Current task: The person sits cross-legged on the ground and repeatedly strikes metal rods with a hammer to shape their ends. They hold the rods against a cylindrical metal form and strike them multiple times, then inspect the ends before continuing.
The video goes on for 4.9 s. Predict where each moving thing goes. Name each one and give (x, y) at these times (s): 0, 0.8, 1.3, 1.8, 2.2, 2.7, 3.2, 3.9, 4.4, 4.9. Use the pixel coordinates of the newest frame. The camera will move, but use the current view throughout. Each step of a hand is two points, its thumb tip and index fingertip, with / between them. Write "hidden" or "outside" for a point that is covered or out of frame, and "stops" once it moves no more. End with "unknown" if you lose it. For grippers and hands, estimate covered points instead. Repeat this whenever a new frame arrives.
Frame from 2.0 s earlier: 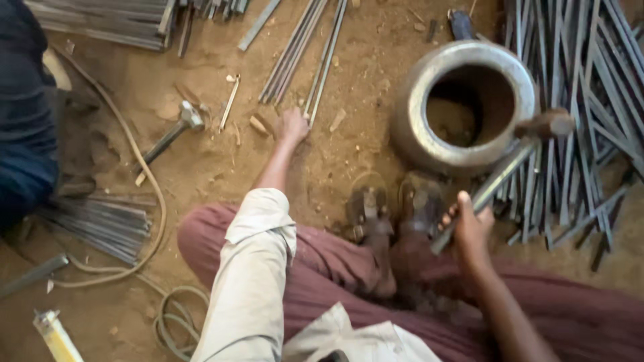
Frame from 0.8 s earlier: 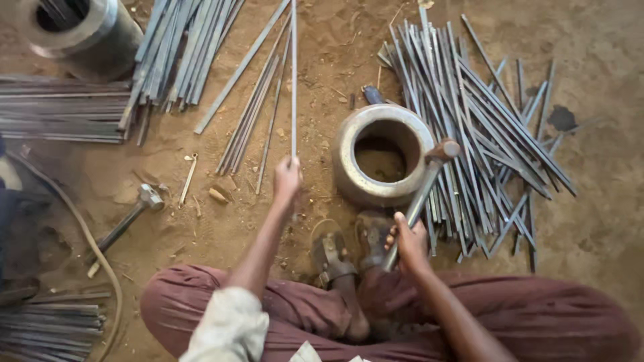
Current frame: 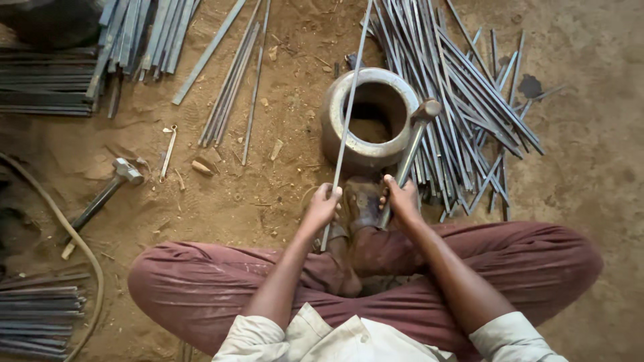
metal-handled hammer: (411, 153) (415, 145) (414, 147) (411, 153) (411, 160) (407, 167) (407, 170) (406, 173) (406, 174) (389, 214)
square steel rod: (348, 116) (354, 143) (383, 167) (374, 159) (386, 168) (387, 173) (391, 175) (390, 177) stops
left hand: (340, 189)/(337, 190) (361, 189)/(364, 172) (379, 190)/(397, 174) (364, 176)/(380, 169) (375, 163)/(392, 160) (372, 157)/(391, 157) (378, 156)/(390, 165) (380, 159)/(389, 163) (379, 160)/(391, 166) (380, 161)/(393, 166)
right hand: (387, 175)/(389, 182) (390, 174)/(393, 178) (392, 172)/(395, 179) (389, 169)/(393, 175) (394, 177)/(396, 176) (392, 171)/(392, 169) (393, 166)/(394, 174) (396, 166)/(395, 168) (390, 169)/(394, 170) (399, 168)/(394, 173)

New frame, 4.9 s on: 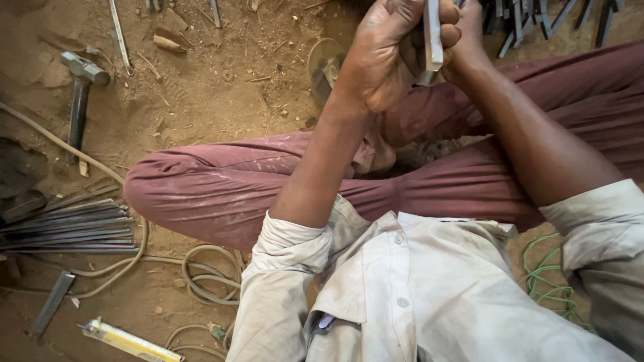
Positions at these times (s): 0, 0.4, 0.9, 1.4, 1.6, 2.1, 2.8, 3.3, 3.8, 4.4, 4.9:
metal-handled hammer: (427, 76) (426, 77) (432, 56) (440, 23) (454, 4) outside outside outside outside outside outside
square steel rod: (433, 30) (431, 31) (408, 41) (363, 32) (323, 18) (285, 15) (275, 10) outside outside outside outside
left hand: outside outside/(433, 5) (406, 23)/(411, 15) (369, 60)/(362, 47) (307, 85)/(304, 85) (232, 70)/(232, 84) (226, 71)/(225, 90) (224, 69)/(224, 86) (261, 22)/(259, 52) (273, 15)/(272, 41) (317, 49)/(326, 66)
right hand: outside/(435, 8) outside/(434, 8) outside/(430, 9) outside/(438, 1) outside outside outside outside outside outside outside

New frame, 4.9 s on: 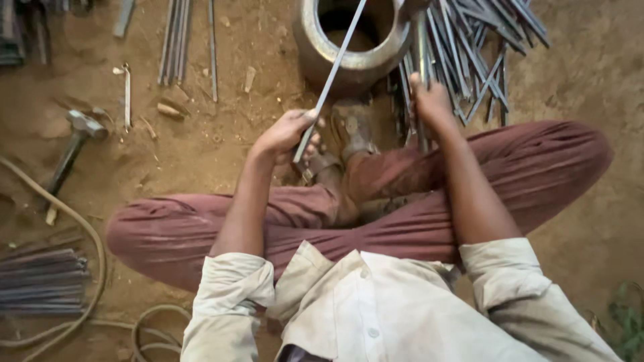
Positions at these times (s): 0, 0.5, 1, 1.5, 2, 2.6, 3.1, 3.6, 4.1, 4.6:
metal-handled hammer: (423, 55) (424, 52) (474, 17) (417, 9) (424, 17) (428, 24) (423, 49) (428, 64) hidden hidden
square steel rod: (337, 62) (340, 48) (295, 55) (305, 43) (309, 43) (333, 48) (395, 79) (416, 94) (427, 96) (424, 99)
left hand: (313, 110)/(319, 124) (315, 110)/(318, 115) (221, 125)/(224, 122) (217, 121)/(221, 120) (220, 122)/(221, 121) (300, 135)/(307, 137) (393, 95)/(406, 100) (407, 67)/(430, 72) (417, 66)/(434, 69) (408, 68)/(429, 75)
right hand: (418, 70)/(418, 89) (418, 71)/(418, 90) (485, 21)/(455, 35) (410, 17)/(411, 35) (414, 28)/(415, 44) (420, 46)/(418, 64) (420, 57)/(418, 75) (416, 62)/(415, 77) (427, 68)/(419, 78) (427, 65)/(417, 77)

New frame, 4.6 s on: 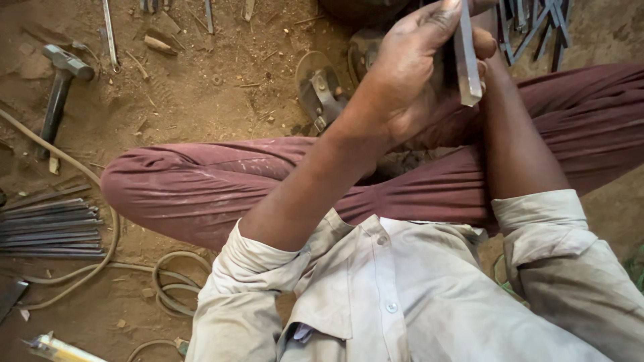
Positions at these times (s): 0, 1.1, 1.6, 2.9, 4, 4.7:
metal-handled hammer: hidden (445, 21) (450, 20) outside outside outside
square steel rod: (465, 48) (403, 55) (360, 50) outside outside (430, 36)
left hand: (447, 2)/(475, 13) (396, 59)/(419, 61) (351, 89)/(354, 88) (232, 67)/(231, 83) (302, 95)/(313, 106) (421, 47)/(465, 50)
right hand: outside/(452, 15) outside/(446, 12) outside/(446, 2) outside outside/(449, 23) outside/(444, 17)

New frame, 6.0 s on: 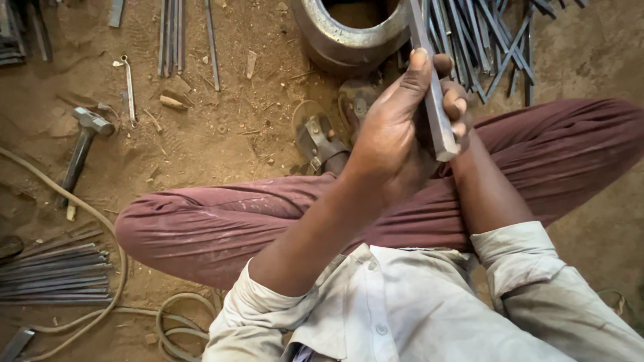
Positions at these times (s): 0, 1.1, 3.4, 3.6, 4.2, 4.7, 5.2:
metal-handled hammer: (426, 15) (425, 20) (447, 12) outside (437, 7) (432, 16) outside
square steel rod: (427, 65) (425, 79) (266, 56) (266, 53) (278, 40) (345, 35) (414, 0)
left hand: (411, 56)/(452, 63) (409, 90)/(438, 82) (178, 147)/(177, 150) (183, 147)/(183, 149) (198, 134)/(200, 143) (313, 117)/(314, 117) (438, 127)/(434, 125)
right hand: (421, 63)/(414, 78) (415, 56)/(411, 69) outside outside/(415, 10) (429, 28)/(428, 53) (425, 33)/(422, 56) outside/(527, 12)

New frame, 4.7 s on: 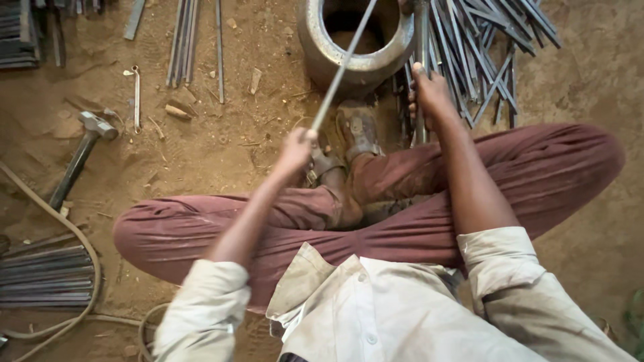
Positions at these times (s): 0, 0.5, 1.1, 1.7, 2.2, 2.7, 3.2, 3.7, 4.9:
metal-handled hammer: (423, 50) (527, 22) (514, 20) (423, 43) (420, 56) (419, 60) (417, 57) hidden (402, 42)
square steel rod: (345, 62) (406, 36) (422, 34) (336, 69) (350, 94) (350, 102) (314, 116) (314, 108) (309, 93)
left hand: (313, 134)/(314, 134) (428, 148)/(424, 147) (291, 83)/(282, 90) (330, 144)/(336, 142) (345, 123)/(368, 114) (346, 138)/(363, 132) (286, 241)/(286, 227) (280, 241)/(282, 228) (264, 227)/(259, 207)
right hand: (417, 64)/(413, 84) (528, 30)/(503, 50) (489, 45)/(472, 63) (408, 72)/(414, 81) (407, 70)/(408, 80) (405, 71)/(407, 77) (404, 65)/(407, 75) unknown

